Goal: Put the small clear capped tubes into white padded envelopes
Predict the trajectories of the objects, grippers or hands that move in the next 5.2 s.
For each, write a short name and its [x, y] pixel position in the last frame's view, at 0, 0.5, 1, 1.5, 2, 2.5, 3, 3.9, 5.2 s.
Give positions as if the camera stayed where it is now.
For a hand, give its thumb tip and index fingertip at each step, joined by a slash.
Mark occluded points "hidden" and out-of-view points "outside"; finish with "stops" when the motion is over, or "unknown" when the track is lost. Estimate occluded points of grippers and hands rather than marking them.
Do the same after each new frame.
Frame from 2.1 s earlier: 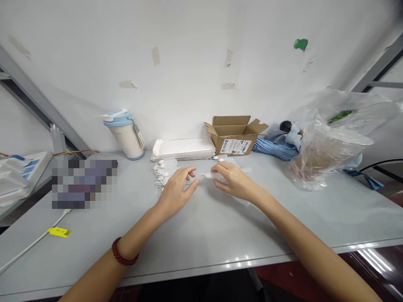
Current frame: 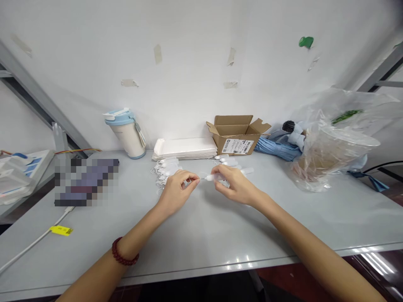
small clear tube with white cap: [214, 178] [214, 179] [214, 179] [217, 180] [214, 185] [215, 182] [213, 180] [214, 182] [179, 185]
left hand: [198, 180]/[201, 182] [200, 181]/[201, 185] [200, 183]/[202, 187] [202, 186]/[205, 189] [202, 189]/[204, 193] [199, 183]/[199, 183] [203, 182]/[200, 189] [203, 182]/[200, 190] [167, 184]/[157, 193]
right hand: [217, 183]/[212, 178] [216, 184]/[211, 180] [216, 185]/[213, 183] [219, 188]/[216, 186] [214, 191]/[211, 189] [213, 184]/[210, 181] [212, 187]/[209, 184] [216, 188]/[210, 185] [217, 173]/[217, 177]

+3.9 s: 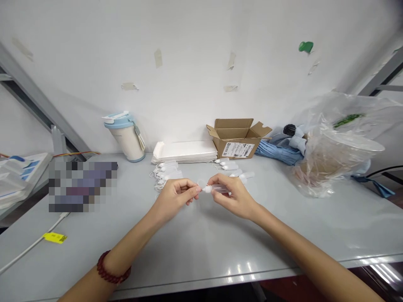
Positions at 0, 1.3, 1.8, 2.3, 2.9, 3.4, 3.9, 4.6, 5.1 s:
small clear tube with white cap: [213, 189] [177, 192] [185, 188] stops
small clear tube with white cap: [247, 175] [247, 175] [247, 175] [247, 175] [250, 173] [216, 185] [218, 184] [214, 189] [214, 191]
left hand: [202, 187]/[200, 196] [166, 189]/[155, 198] [166, 169]/[154, 182] [171, 170]/[158, 182] [187, 182]/[179, 192] [200, 188]/[201, 187] [199, 186]/[197, 195] stops
right hand: [215, 194]/[210, 191] [217, 178]/[217, 182] unknown

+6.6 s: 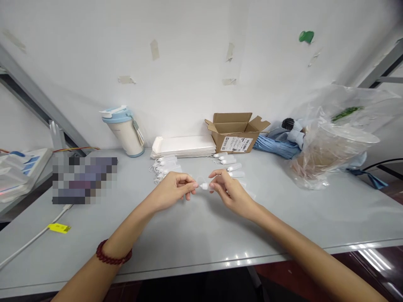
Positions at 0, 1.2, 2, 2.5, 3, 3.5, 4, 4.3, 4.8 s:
small clear tube with white cap: [210, 186] [170, 171] [176, 170] hidden hidden hidden hidden hidden hidden
small clear tube with white cap: hidden [236, 168] [236, 167] [232, 160] [213, 173] [212, 174] [212, 175] [211, 177] [209, 179]
left hand: [200, 184]/[197, 193] [162, 172]/[153, 183] [175, 169]/[167, 181] [182, 172]/[177, 183] [196, 182]/[195, 185] [196, 176]/[193, 186] [196, 177]/[194, 185] [197, 177]/[193, 187] [197, 181]/[193, 188]
right hand: [213, 184]/[210, 179] [233, 168]/[229, 167] [239, 168]/[233, 166] [238, 161]/[234, 159] [219, 172]/[218, 169] [218, 173]/[216, 171] [218, 174]/[216, 172] [217, 175]/[216, 175] [214, 180]/[215, 178]

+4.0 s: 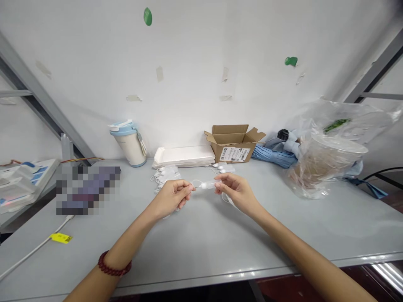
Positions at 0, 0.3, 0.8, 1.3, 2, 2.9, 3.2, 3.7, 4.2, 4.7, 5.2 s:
small clear tube with white cap: [210, 185] [210, 186] [208, 189] [206, 190] [205, 191] [172, 180] [171, 177] hidden hidden hidden hidden
small clear tube with white cap: hidden hidden hidden hidden hidden [235, 178] [233, 179] [217, 184] [211, 187] [210, 190] [209, 191]
left hand: [196, 186]/[193, 195] [196, 187]/[192, 196] [196, 190]/[193, 197] [195, 189]/[190, 197] [194, 188]/[192, 195] [166, 181]/[161, 188] [165, 174]/[158, 184] [191, 189]/[192, 182] [195, 191]/[194, 199] [196, 189]/[192, 201] [197, 193]/[197, 201]
right hand: [216, 183]/[214, 181] [215, 185]/[214, 184] [213, 189]/[213, 188] [210, 192]/[211, 190] [211, 191]/[213, 189] [233, 181]/[232, 179] [234, 181]/[231, 179] [218, 185]/[213, 182] [213, 192]/[208, 187] [214, 193]/[206, 188] [212, 194]/[205, 189]

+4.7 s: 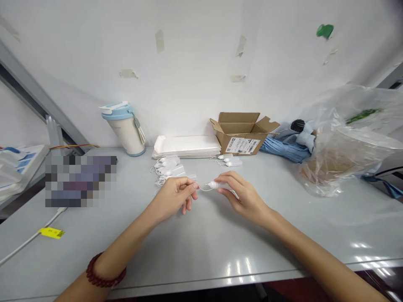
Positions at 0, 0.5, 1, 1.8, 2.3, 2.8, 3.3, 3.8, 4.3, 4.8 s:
small clear tube with white cap: [219, 185] [217, 186] [219, 186] [216, 191] [225, 178] [217, 191] [193, 167] [174, 163] [171, 162] hidden
left hand: [202, 184]/[198, 196] [203, 188]/[202, 197] [204, 187]/[204, 194] [204, 193]/[201, 208] [203, 189]/[203, 197] [206, 191]/[204, 200] [178, 170]/[177, 178] [165, 165]/[162, 172] [160, 162]/[160, 162] [180, 171]/[181, 168]
right hand: [222, 189]/[213, 183] [220, 190]/[212, 184] [221, 189]/[213, 184] [219, 195]/[212, 192] [228, 183]/[221, 177] [221, 194]/[212, 189] [221, 191]/[216, 174] [231, 182]/[228, 177] [236, 185]/[233, 182] [237, 187]/[233, 184]

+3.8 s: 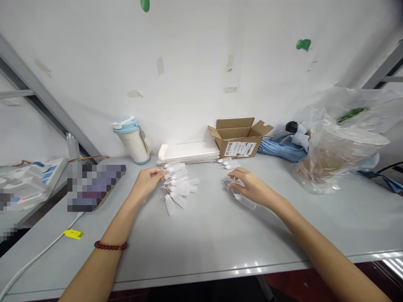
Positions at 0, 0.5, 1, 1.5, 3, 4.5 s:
small clear tube with white cap: [236, 183] [240, 186] [238, 186] [220, 186] [216, 188] [218, 193]
left hand: [169, 170]/[166, 177] [165, 168]/[165, 168] [183, 175]/[184, 173] [199, 183]/[201, 177] [203, 187]/[204, 195] [203, 194]/[209, 200]
right hand: [230, 184]/[228, 179] [235, 186]/[232, 184] [237, 188]/[233, 186] [221, 186]/[214, 186] [219, 187]/[212, 188] [219, 192]/[215, 193]

